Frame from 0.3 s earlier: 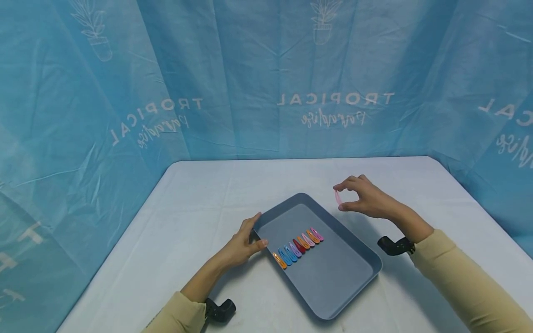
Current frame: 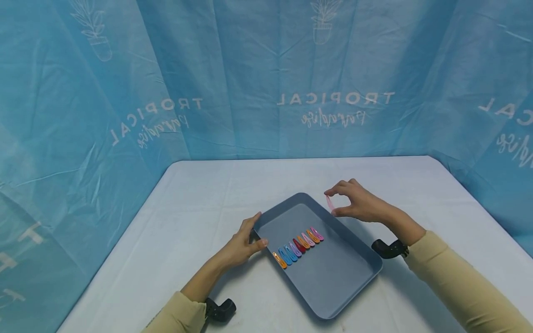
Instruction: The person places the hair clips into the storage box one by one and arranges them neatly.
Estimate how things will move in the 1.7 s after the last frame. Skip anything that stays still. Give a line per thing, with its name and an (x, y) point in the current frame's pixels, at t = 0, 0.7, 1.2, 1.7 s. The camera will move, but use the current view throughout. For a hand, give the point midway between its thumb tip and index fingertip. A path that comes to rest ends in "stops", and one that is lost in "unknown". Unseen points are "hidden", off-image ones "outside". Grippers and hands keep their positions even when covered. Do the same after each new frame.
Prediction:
light pink hair clip: (330, 203) (325, 219) (324, 227) hidden
right hand: (322, 204) (316, 218) (315, 224) unknown

